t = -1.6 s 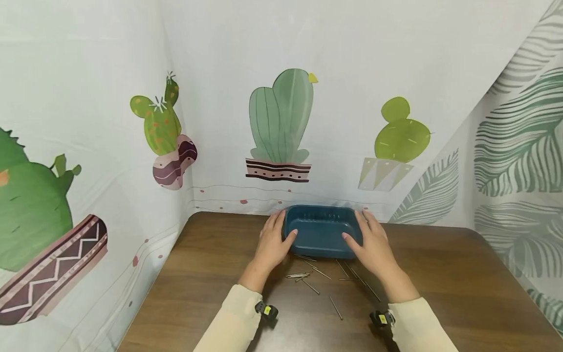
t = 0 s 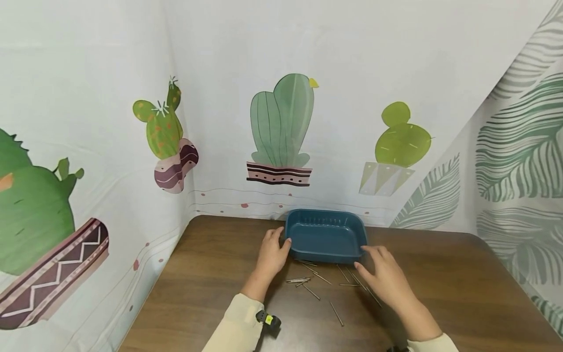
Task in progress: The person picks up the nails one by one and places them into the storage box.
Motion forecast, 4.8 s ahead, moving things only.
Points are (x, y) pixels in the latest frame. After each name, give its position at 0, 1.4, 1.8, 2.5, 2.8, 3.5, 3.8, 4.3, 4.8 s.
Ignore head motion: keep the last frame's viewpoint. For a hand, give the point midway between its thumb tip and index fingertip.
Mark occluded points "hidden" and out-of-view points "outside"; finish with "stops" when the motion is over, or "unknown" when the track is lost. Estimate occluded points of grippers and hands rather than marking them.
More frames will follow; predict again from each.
metal nail: (374, 297) (371, 295) (367, 293) (366, 290) (366, 288) (360, 271) (357, 265) (349, 252) (345, 242)
right hand: (362, 256) (374, 301) (376, 302) (377, 301) (376, 297) (370, 280) (366, 271) (355, 258) (352, 249)

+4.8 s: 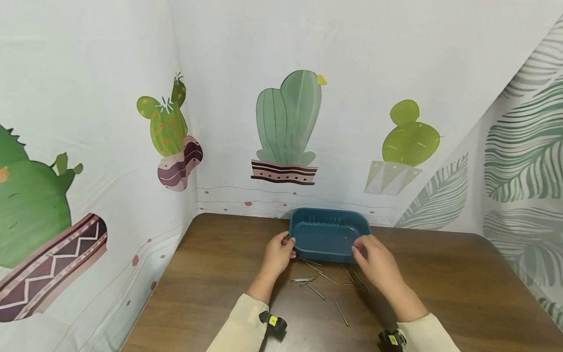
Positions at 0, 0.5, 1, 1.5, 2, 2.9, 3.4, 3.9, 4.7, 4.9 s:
metal nail: (351, 242) (349, 236) (347, 231) (347, 231) (337, 251) stops
right hand: (357, 249) (355, 242) (353, 236) (354, 235) (350, 227) (352, 231) (356, 236) (359, 243) (364, 263) (363, 266)

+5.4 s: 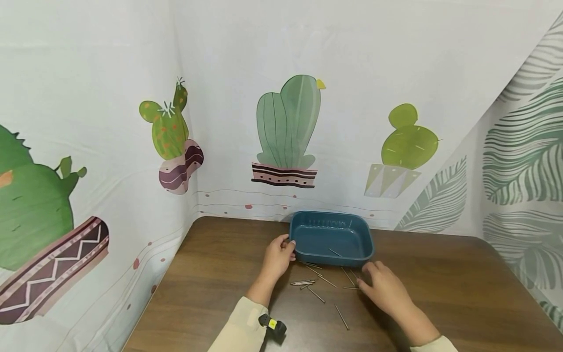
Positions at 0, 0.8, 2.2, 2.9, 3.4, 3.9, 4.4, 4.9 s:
metal nail: (357, 279) (359, 280) (356, 281) (360, 285) (359, 275) (356, 259) (353, 245) (353, 234)
right hand: (364, 279) (364, 287) (367, 290) (368, 290) (365, 281) (361, 263) (358, 249) (356, 238)

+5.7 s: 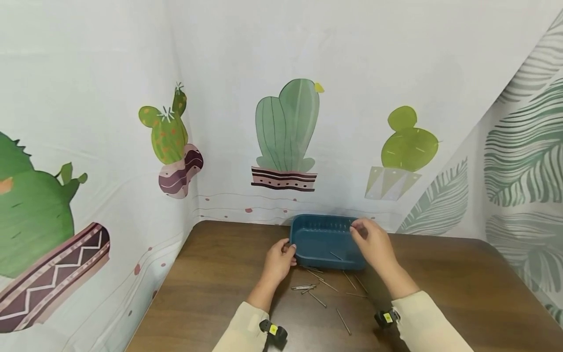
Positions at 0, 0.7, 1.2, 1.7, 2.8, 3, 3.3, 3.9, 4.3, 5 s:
metal nail: (353, 228) (342, 242) (334, 252) stops
right hand: (355, 228) (352, 225) (351, 228) (354, 235) (354, 260) (353, 267) (354, 276) (357, 297) (359, 300) (361, 300)

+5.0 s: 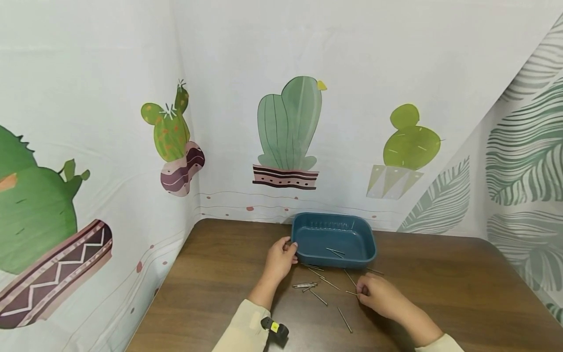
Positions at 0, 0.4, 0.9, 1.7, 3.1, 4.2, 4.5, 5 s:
metal nail: (355, 292) (354, 293) (355, 292) (352, 278) (347, 244) (337, 256) stops
right hand: (363, 299) (362, 299) (363, 297) (359, 283) (353, 250) (356, 239) stops

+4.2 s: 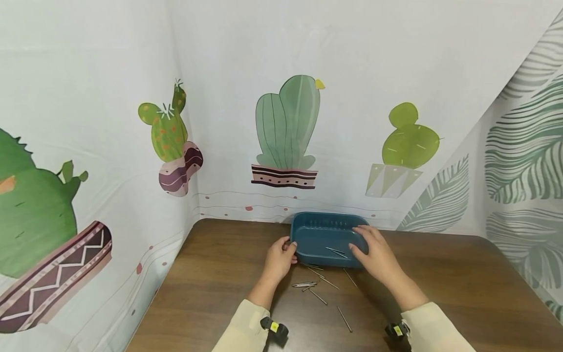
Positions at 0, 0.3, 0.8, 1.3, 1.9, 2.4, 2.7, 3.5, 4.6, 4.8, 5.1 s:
right hand: (355, 238) (355, 239) (355, 242) (357, 244) (360, 253) (362, 263) (361, 272) (365, 285) stops

